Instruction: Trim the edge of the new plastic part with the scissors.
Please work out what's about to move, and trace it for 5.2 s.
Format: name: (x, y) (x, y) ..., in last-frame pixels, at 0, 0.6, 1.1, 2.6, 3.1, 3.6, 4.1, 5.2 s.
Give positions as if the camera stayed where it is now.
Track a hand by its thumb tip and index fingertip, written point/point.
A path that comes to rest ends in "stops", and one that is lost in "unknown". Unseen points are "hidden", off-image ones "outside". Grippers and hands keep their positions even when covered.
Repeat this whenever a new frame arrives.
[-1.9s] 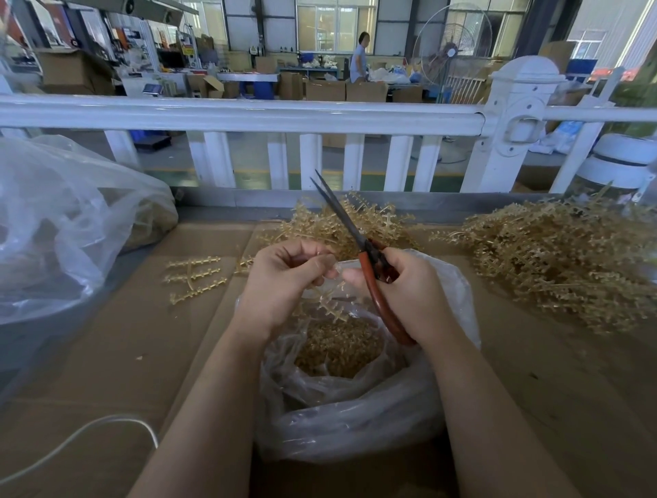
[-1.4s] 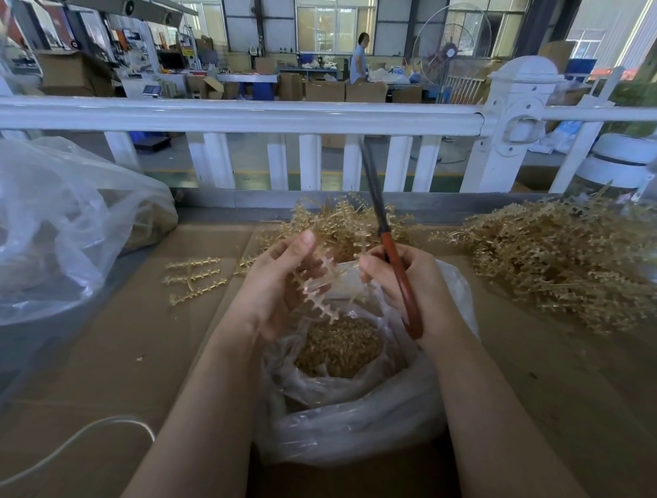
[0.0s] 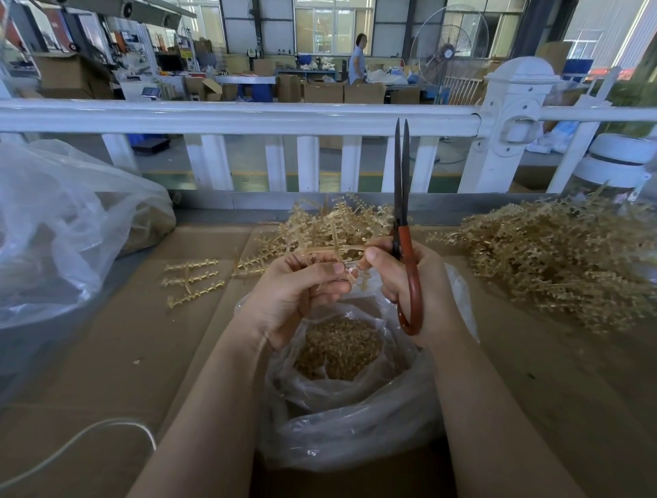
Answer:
red-handled scissors: (401, 226) (406, 225) (406, 223) (391, 227) (393, 226) (374, 236) (354, 266) (350, 271)
gold plastic sprig: (337, 253) (307, 233) (317, 270) (326, 258) (311, 251) (291, 236) (270, 231) (272, 230)
left hand: (345, 271)/(344, 268) (340, 264)/(335, 254) (313, 245)/(316, 241) (327, 253)/(346, 272) (353, 277)/(351, 273) (329, 259)/(325, 254) (313, 251)/(308, 238) (306, 265)/(311, 252)
right hand: (367, 253)/(367, 250) (370, 249)/(371, 250) (389, 229)/(369, 263) (349, 264)/(365, 258) (350, 263)/(366, 258) (340, 262)/(361, 263) (330, 294)/(356, 277) (328, 292)/(350, 277)

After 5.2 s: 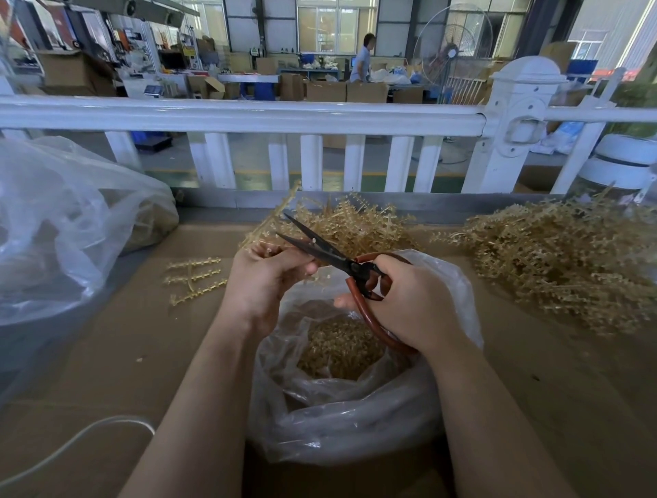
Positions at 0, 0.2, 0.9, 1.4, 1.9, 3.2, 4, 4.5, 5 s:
red-handled scissors: (355, 270) (354, 270) (359, 269) (358, 266) (360, 267) (360, 264) (357, 262) (355, 270) (360, 249)
gold plastic sprig: (277, 228) (280, 227) (283, 217) (297, 228) (298, 228) (298, 225) (296, 224) (283, 231) (321, 265)
left hand: (312, 263)/(316, 250) (312, 263)/(316, 254) (299, 239)/(309, 241) (309, 252)/(312, 256) (310, 252)/(318, 255) (316, 247)/(319, 253) (308, 245)/(309, 248) (296, 243)/(300, 245) (340, 265)/(337, 260)
right hand: (333, 291)/(355, 276) (333, 293)/(353, 276) (336, 294)/(353, 271) (338, 289)/(363, 276) (341, 293)/(364, 280) (338, 287)/(362, 278) (336, 286)/(378, 292) (333, 292)/(354, 286) (341, 269)/(350, 282)

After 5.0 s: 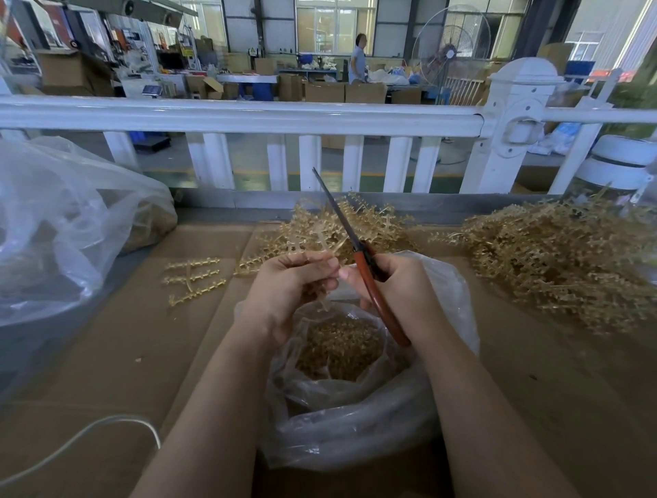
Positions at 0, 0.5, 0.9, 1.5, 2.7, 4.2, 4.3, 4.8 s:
red-handled scissors: (359, 249) (363, 249) (357, 264) (356, 264) (356, 261) (355, 263) (353, 264) (365, 246)
left hand: (339, 265)/(336, 260) (321, 246)/(321, 250) (311, 246)/(317, 252) (316, 252)/(315, 250) (320, 248)/(321, 246) (325, 251)/(323, 256) (327, 252)/(326, 259) (335, 254)/(331, 245)
right hand: (340, 269)/(349, 281) (337, 273)/(353, 272) (334, 290)/(358, 272) (335, 291)/(364, 280) (334, 279)/(364, 277) (332, 283)/(358, 279) (333, 280)/(355, 278) (348, 264)/(354, 279)

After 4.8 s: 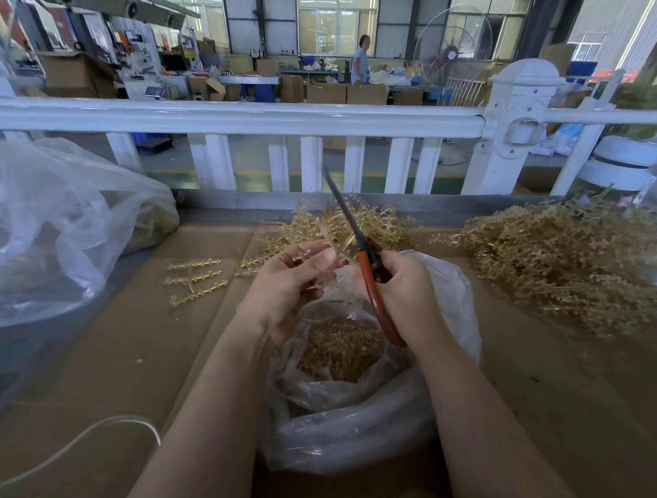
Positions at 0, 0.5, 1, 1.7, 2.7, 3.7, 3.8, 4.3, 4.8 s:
red-handled scissors: (365, 247) (384, 235) (369, 243) (358, 263) stops
gold plastic sprig: (331, 259) (343, 244) (309, 232) (298, 218) (292, 220) (296, 214) (295, 215) (293, 223) (291, 222)
left hand: (336, 256)/(332, 246) (359, 280)/(358, 278) (320, 247)/(322, 243) (314, 247)/(311, 236) (314, 247)/(312, 240) (313, 251)/(309, 245) (314, 251)/(310, 244) (314, 254)/(315, 257) (315, 253)/(314, 255)
right hand: (349, 266)/(355, 280) (363, 250)/(370, 270) (345, 261)/(362, 275) (335, 288)/(355, 278) (334, 287)/(363, 284) (334, 286)/(363, 281) (334, 287)/(363, 279) (337, 284)/(360, 275) (335, 290)/(362, 285)

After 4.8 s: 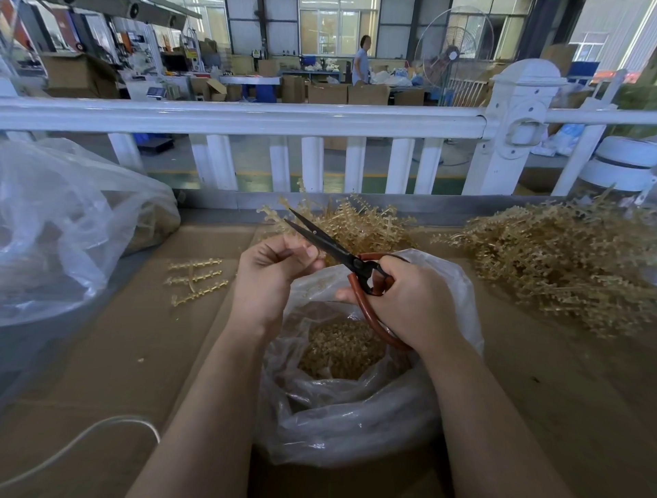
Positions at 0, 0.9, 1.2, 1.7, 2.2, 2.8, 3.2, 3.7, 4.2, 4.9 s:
red-handled scissors: (358, 266) (351, 269) (369, 246) (366, 245) (362, 256) (357, 262) stops
gold plastic sprig: (292, 222) (297, 217) (320, 241) (335, 243) (327, 222) (319, 229) (313, 220) (314, 220) (316, 220) (323, 223)
left hand: (316, 253)/(314, 255) (307, 246)/(304, 234) (335, 260)/(332, 252) (344, 258)/(340, 256) (321, 248)/(327, 255) (318, 246)/(321, 250) (316, 245)/(317, 244) (317, 245)/(318, 242) (316, 245)/(317, 240) (315, 249)/(312, 246)
right hand: (335, 290)/(363, 285) (336, 286)/(349, 294) (349, 263)/(356, 284) (348, 267)/(353, 272) (336, 279)/(355, 269) (335, 286)/(365, 277) (333, 282)/(367, 280) (334, 282)/(367, 282) (337, 279)/(364, 278) (334, 284)/(364, 278)

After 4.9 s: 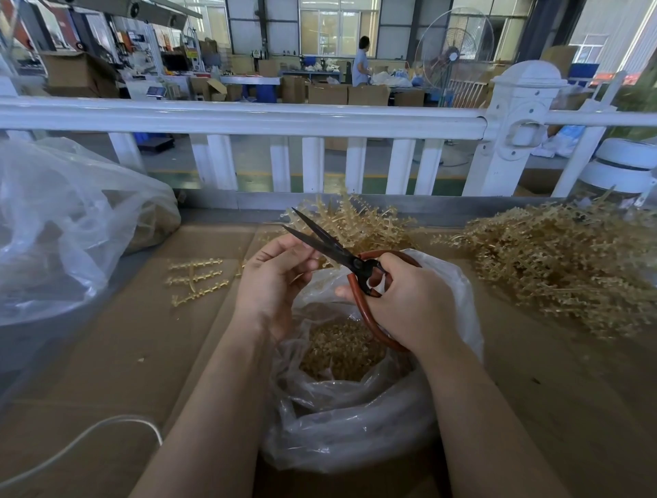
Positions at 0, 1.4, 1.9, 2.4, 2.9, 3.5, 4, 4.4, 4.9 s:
red-handled scissors: (357, 265) (355, 263) (358, 262) (366, 251) (363, 255) (358, 265) stops
gold plastic sprig: (324, 224) (323, 225) (311, 222) (330, 237) (325, 234) (325, 232) (324, 229) (328, 227) (340, 232)
left hand: (316, 250)/(313, 247) (316, 250)/(314, 239) (301, 245)/(301, 242) (334, 257)/(334, 256) (318, 248)/(317, 249) (320, 253)/(321, 259) (320, 250)/(322, 255) (321, 249)/(318, 253) (316, 252)/(323, 252)
right hand: (335, 285)/(364, 279) (334, 282)/(366, 282) (341, 278)/(362, 287) (352, 269)/(361, 281) (338, 279)/(369, 273) stops

